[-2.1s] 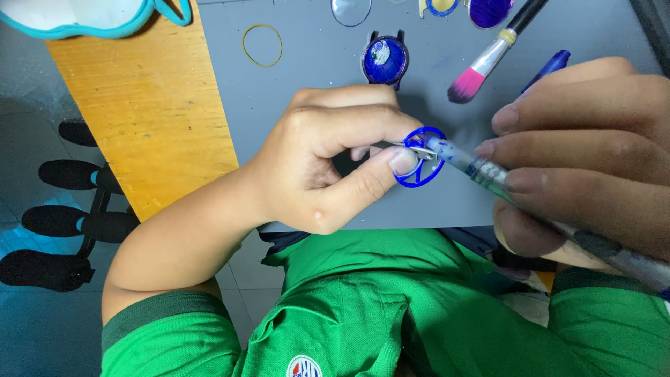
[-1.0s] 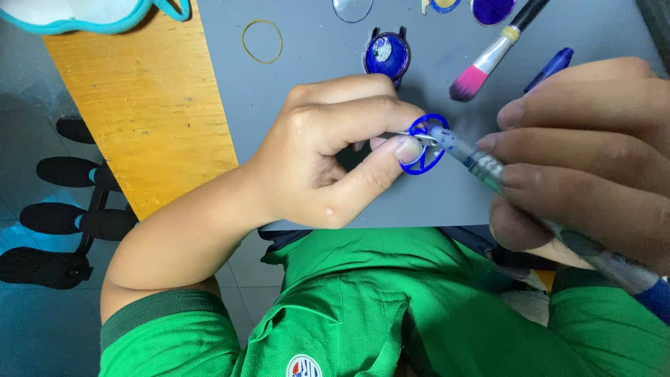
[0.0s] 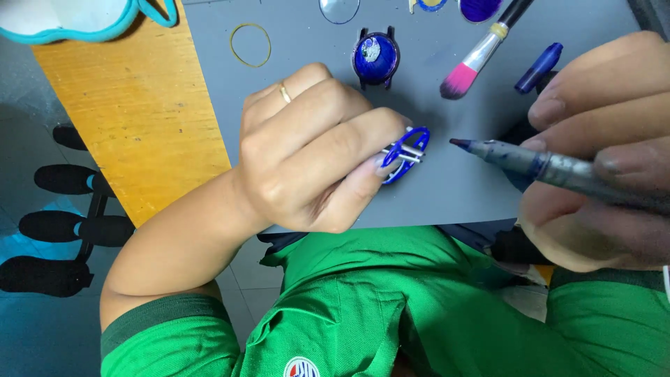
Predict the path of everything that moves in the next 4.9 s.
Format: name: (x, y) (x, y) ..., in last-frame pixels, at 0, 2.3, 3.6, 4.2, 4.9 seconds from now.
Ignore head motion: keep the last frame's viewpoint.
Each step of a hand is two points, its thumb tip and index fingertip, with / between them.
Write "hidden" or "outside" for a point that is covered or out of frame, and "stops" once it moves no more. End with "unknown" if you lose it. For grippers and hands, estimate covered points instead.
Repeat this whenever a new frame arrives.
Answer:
blue spoked plastic watch ring: (406, 155) (390, 120) (494, 69) (451, 88) (449, 116)
blue and silver marker pen: (576, 176) (536, 202) (589, 33) (555, 44) (559, 93)
small metal tweezers: (398, 150) (370, 115) (413, 150) (394, 165) (394, 165)
left hand: (371, 154)/(401, 123) (376, 125)/(400, 104) (400, 149)/(409, 131) (403, 167)/(376, 52) (420, 153)/(426, 65)
right hand: (498, 126)/(487, 102) (602, 131)/(625, 93) (537, 106)/outside (450, 142)/(519, 1) (434, 168)/(554, 81)

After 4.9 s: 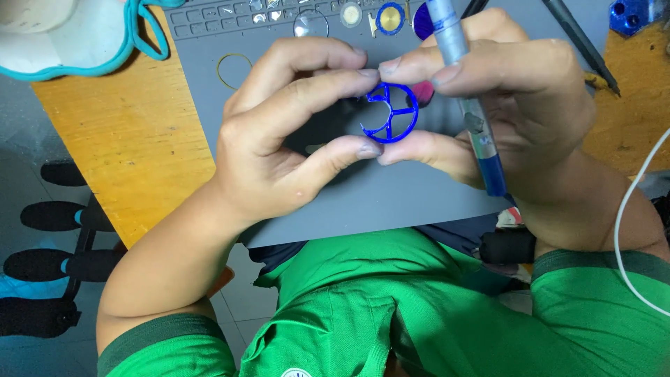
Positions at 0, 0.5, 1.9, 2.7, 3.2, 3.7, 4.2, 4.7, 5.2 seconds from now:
blue spoked plastic watch ring: (389, 113) (396, 116) (361, 112) (366, 118) (371, 125) (374, 129) (374, 133) (376, 133) (380, 120)
blue and silver marker pen: (466, 89) (479, 101) (517, 159) (494, 185) (496, 183) (502, 182) (504, 179) (504, 165) (504, 150)
left hand: (369, 144)/(366, 75) (373, 154)/(374, 84) (361, 147)/(351, 79) (372, 151)/(360, 74) (374, 150)/(375, 87) (373, 145)/(380, 93) (367, 140)/(383, 105) (363, 141)/(386, 115) (358, 138)/(397, 133)
right hand: (387, 159)/(457, 79) (384, 157)/(474, 84) (505, 189)/(485, 144) (450, 198)/(435, 145) (460, 203)/(444, 150) (463, 201)/(444, 156) (465, 205)/(446, 150) (474, 187)/(454, 143) (473, 177)/(443, 137)

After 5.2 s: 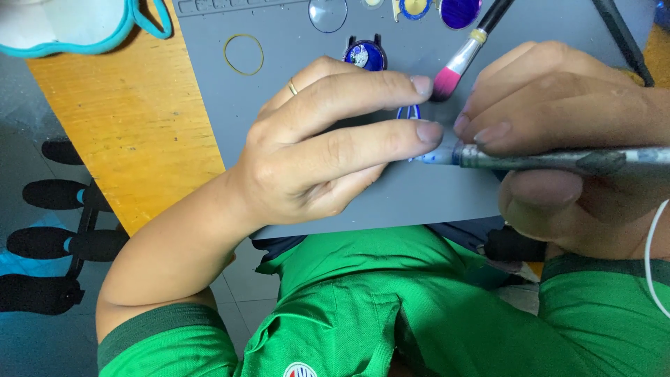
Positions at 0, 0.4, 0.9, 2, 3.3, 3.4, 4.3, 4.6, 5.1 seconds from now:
blue spoked plastic watch ring: (409, 117) (407, 120) (403, 115) (380, 87) (389, 106) (389, 105) (394, 109) (393, 111) (395, 115)
blue and silver marker pen: (555, 159) (553, 159) (561, 140) (547, 158) (526, 200) (530, 195) (541, 195) (541, 199) (552, 171)
left hand: (384, 137)/(428, 133) (391, 142)/(430, 137) (391, 134)/(428, 119) (384, 129)/(386, 45) (394, 152)/(393, 72) (394, 149)/(393, 72) (395, 153)/(398, 80) (396, 156)/(398, 82) (397, 160)/(400, 87)
right hand: (516, 189)/(479, 139) (512, 184)/(481, 129) (553, 169)/(503, 117) (513, 165)/(511, 114) (465, 202)/(460, 142) (468, 199)/(466, 134) (486, 200)/(483, 133) (478, 208)/(485, 138) (497, 190)/(494, 132)

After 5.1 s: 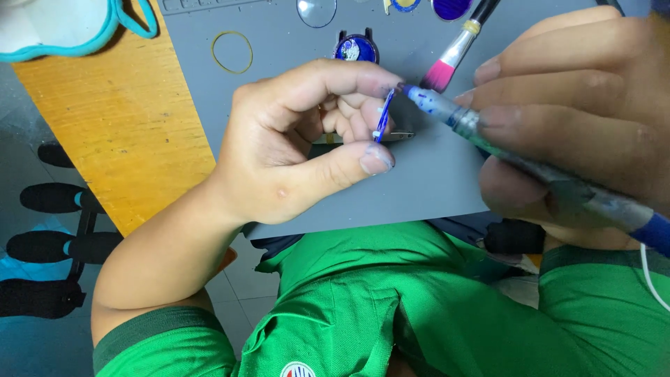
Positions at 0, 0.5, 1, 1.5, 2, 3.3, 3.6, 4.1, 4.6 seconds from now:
blue spoked plastic watch ring: (384, 114) (386, 117) (385, 116) (384, 114) (367, 87) (390, 97) (390, 98) (392, 109) (388, 115)
blue and silver marker pen: (544, 170) (543, 170) (545, 149) (544, 171) (552, 145) (479, 79) (478, 81) (490, 83) (491, 89)
left hand: (387, 161)/(389, 86) (389, 160)/(391, 85) (389, 159)/(391, 85) (392, 157)/(390, 80) (387, 109)/(360, 45) (388, 118)/(365, 43) (391, 119)/(363, 44) (392, 142)/(346, 17) (385, 159)/(342, 15)
right hand: (489, 190)/(485, 130) (490, 189)/(479, 129) (512, 179)/(491, 109) (485, 188)/(489, 128) (515, 145)/(524, 105) (415, 127)/(458, 58) (413, 125)/(460, 63) (428, 122)/(480, 66) (420, 137)/(478, 72)

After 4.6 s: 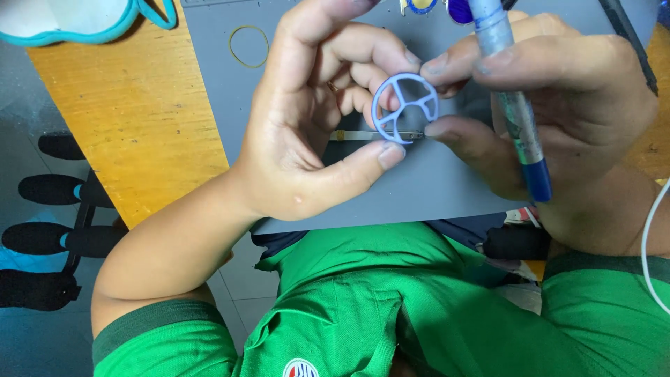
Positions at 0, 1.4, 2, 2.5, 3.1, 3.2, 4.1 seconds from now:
blue spoked plastic watch ring: (405, 108) (418, 100) (388, 91) (392, 101) (406, 107) (404, 102) (402, 108)
blue and silver marker pen: (507, 84) (525, 95) (555, 94) (571, 152) (570, 168) (572, 164) (573, 162)
left hand: (399, 152)/(365, 8) (394, 142)/(402, 61) (379, 136)/(379, 49) (350, 121)/(406, 46) (377, 141)/(417, 57) (376, 138)/(413, 40) (374, 144)/(416, 62)
right hand: (434, 131)/(495, 67) (440, 133)/(509, 88) (475, 120)/(547, 78) (564, 194)/(557, 125) (523, 187)/(529, 137) (523, 182)/(527, 137) (505, 179)/(511, 118)

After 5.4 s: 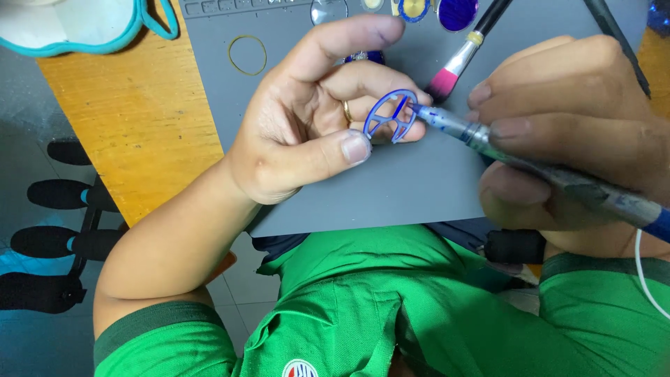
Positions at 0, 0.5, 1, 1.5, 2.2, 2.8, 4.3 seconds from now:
blue and silver marker pen: (550, 168) (542, 169) (536, 194) (541, 185) (541, 193) (552, 187) (548, 188)
left hand: (363, 147)/(387, 32) (362, 156)/(372, 5) (359, 152)/(380, 11) (361, 150)/(385, 21) (361, 150)/(390, 24) (361, 151)/(391, 31) (364, 153)/(395, 32)
right hand: (501, 171)/(513, 133) (489, 180)/(493, 136) (478, 203)/(468, 152) (489, 199)/(486, 138) (478, 203)/(472, 151) (486, 194)/(488, 137) (487, 190)/(493, 136)

